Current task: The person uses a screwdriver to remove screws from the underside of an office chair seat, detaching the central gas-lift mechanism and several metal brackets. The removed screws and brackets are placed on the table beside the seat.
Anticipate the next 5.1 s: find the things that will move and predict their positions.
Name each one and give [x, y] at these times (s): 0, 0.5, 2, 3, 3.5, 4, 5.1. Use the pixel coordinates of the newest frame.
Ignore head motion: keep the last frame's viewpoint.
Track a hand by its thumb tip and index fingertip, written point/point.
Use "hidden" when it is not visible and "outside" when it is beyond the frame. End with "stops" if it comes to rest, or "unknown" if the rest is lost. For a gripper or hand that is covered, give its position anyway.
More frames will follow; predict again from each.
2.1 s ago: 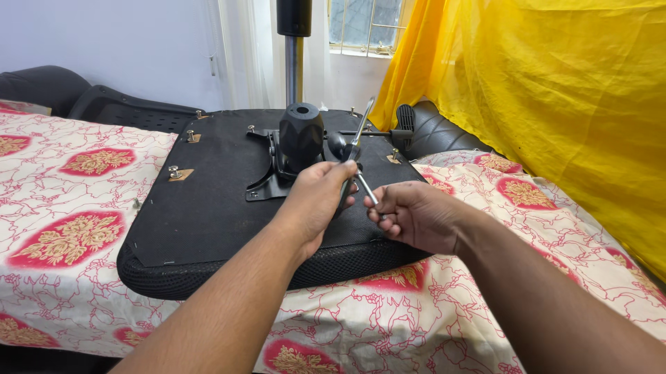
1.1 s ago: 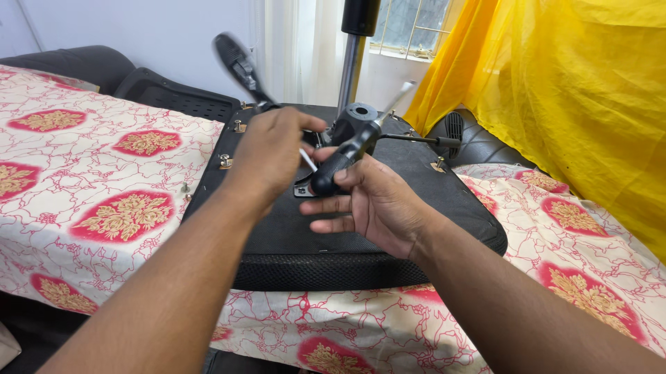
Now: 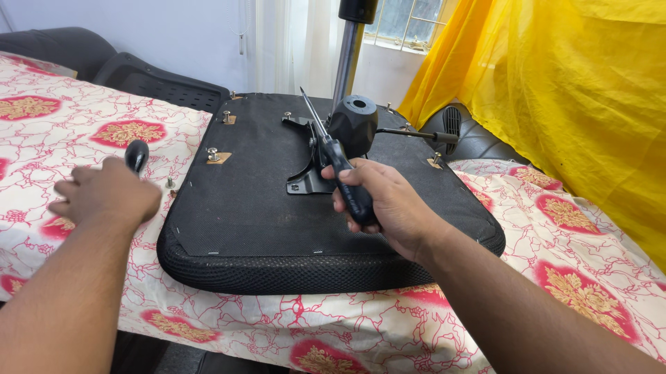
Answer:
black office chair seat with gas lift: [325, 184] [325, 184] [325, 184] [328, 173] [329, 180] [339, 182] [337, 191]
black-handled flathead screwdriver: [335, 156] [297, 144] [127, 143] stops
left hand: [145, 192]/[114, 174] [303, 116]/[315, 137] [207, 136]/[200, 138] [239, 130]/[227, 149] [244, 131]/[227, 150] [238, 134]/[213, 149] [234, 134]/[230, 152]
right hand: [348, 174]/[327, 177] [312, 156]/[307, 165] [330, 123]/[352, 114] [341, 105]/[363, 92] [337, 123]/[364, 106] [446, 158]/[459, 172] [466, 213]/[487, 242]

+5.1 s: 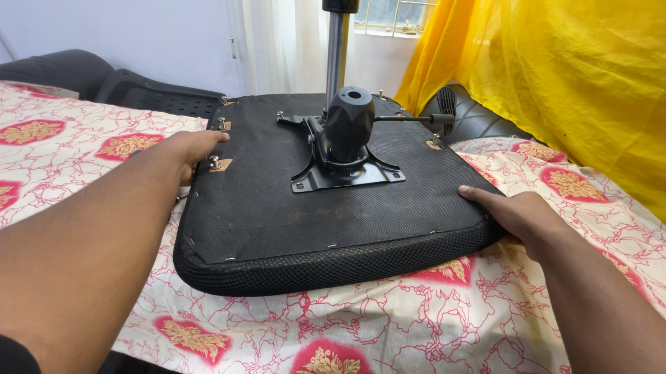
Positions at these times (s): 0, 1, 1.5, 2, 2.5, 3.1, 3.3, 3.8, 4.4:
black office chair seat with gas lift: [333, 182] [335, 180] [343, 177] [358, 175] [363, 184] [364, 188] [337, 173] [348, 184] [348, 184]
black-handled Phillips screwdriver: [134, 164] [134, 164] [134, 164] [134, 164] [134, 164] [134, 164] [134, 164] [134, 164] [66, 162]
left hand: [226, 137]/[225, 155] [236, 125]/[226, 150] [241, 130]/[228, 148] [248, 131]/[237, 147] [250, 137]/[243, 153] [254, 141]/[243, 162] [258, 142]/[246, 165] [156, 152]/[135, 148] [93, 181]/[76, 178]
right hand: [466, 192]/[491, 219] [468, 185]/[475, 197] [491, 175]/[497, 181] [522, 164]/[522, 167] [526, 167]/[528, 172] [522, 178]/[526, 187] [515, 114]/[528, 117] [246, 119]/[253, 128] [267, 141]/[272, 149]

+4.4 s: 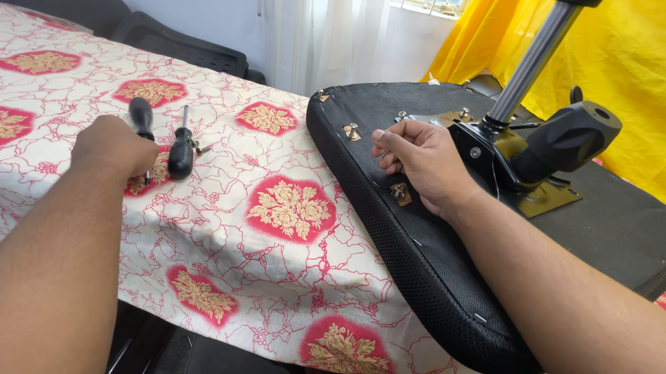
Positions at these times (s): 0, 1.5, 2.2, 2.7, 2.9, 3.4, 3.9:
black-handled Phillips screwdriver: [145, 137] hidden [179, 143] stops
black-handled flathead screwdriver: [183, 140] [179, 112] [431, 87] [441, 90] [429, 89] [415, 88] [413, 90]
left hand: [148, 156]/[127, 150] [168, 115]/[148, 143] [380, 103]/[388, 113] [383, 184]/[382, 171] [383, 183]/[378, 171] [384, 185]/[374, 172] [382, 188]/[379, 166]
right hand: [378, 136]/[380, 146] [390, 136]/[390, 151] [413, 84]/[416, 63] [431, 80]/[463, 51] [416, 79]/[450, 46] [404, 82]/[439, 25] [404, 86]/outside

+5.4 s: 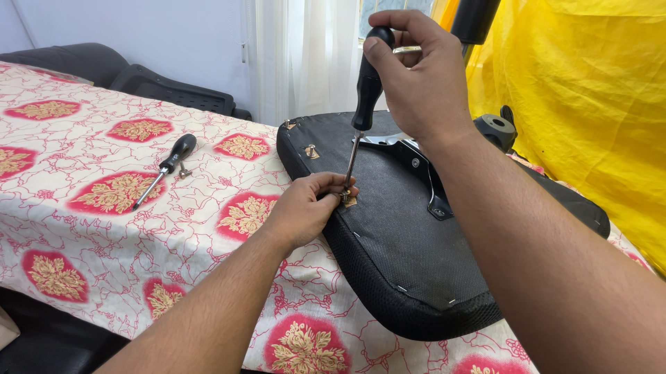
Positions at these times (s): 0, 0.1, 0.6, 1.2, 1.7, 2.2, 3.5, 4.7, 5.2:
silver screw: [346, 193] [346, 193] [348, 193] [351, 189] [362, 184] [360, 186] [354, 181] stops
left hand: [335, 195]/[350, 183] [336, 193]/[350, 183] [348, 193]/[354, 189] [345, 193]/[353, 188] [352, 193]/[358, 195] [352, 193]/[356, 186] stops
right hand: [370, 43]/[371, 23] [376, 44]/[371, 25] [346, 55]/[350, 33] [348, 52]/[350, 29] [346, 52]/[334, 30] [359, 46]/[333, 35] [366, 49]/[351, 20] [360, 57]/[357, 16] [353, 74]/[362, 11]

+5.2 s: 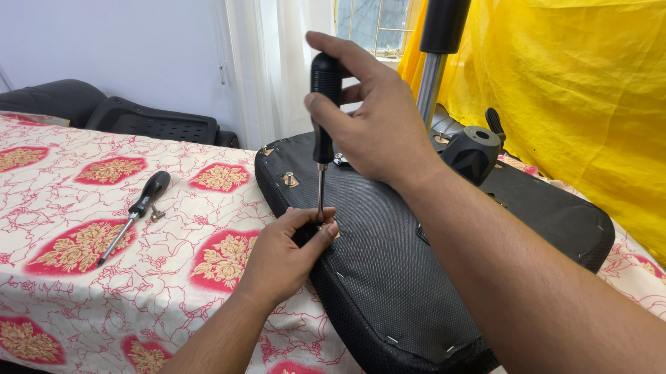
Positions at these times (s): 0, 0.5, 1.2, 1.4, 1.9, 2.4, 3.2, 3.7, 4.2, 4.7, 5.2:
black-handled flathead screwdriver: [324, 145] [370, 132] [355, 177] [349, 189] [343, 190] [342, 190] [345, 191] [344, 188] [348, 188] stops
silver screw: [321, 222] [324, 220] [316, 193] [296, 186] [217, 202] [204, 206] [184, 214] stops
small metal washer: hidden hidden [334, 227] [334, 227] [334, 227] [334, 227] [247, 200] [183, 211] [187, 220] stops
left hand: [332, 228]/[331, 218] [331, 224]/[332, 212] [316, 193]/[320, 184] [295, 189]/[303, 178] [221, 209]/[212, 206] [211, 197]/[203, 189] [254, 199]/[248, 195] [196, 208]/[185, 207] [291, 167]/[288, 154] [293, 174]/[296, 163] [295, 177]/[293, 166]
right hand: [310, 104]/[312, 37] [412, 100]/[432, 89] [358, 181]/[377, 175] [349, 201]/[358, 187] [334, 207]/[341, 194] [340, 205]/[341, 197] [344, 202]/[339, 195] [344, 207]/[341, 193] [347, 206]/[345, 189] [357, 189]/[357, 183] [364, 184]/[358, 181]

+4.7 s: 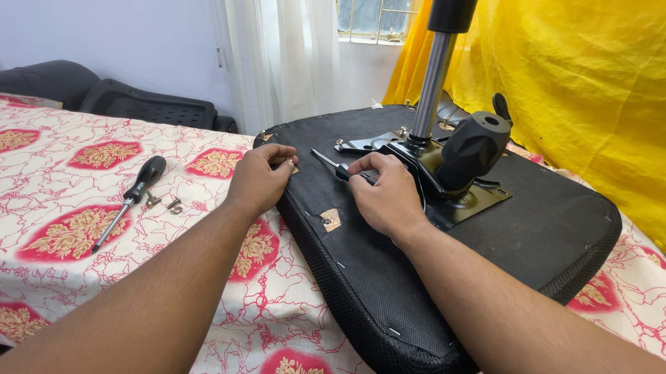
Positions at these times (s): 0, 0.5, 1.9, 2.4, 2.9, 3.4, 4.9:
black-handled flathead screwdriver: [349, 175] [347, 173] [321, 164] [300, 152] hidden hidden hidden
left hand: [289, 163]/[293, 152] [291, 166]/[289, 155] [297, 169]/[293, 158] stops
right hand: [355, 179]/[355, 172] [362, 174]/[356, 171] [319, 176]/[328, 168] [286, 162]/[299, 159] [287, 166]/[303, 165] [294, 163]/[298, 161] [291, 165]/[298, 161]

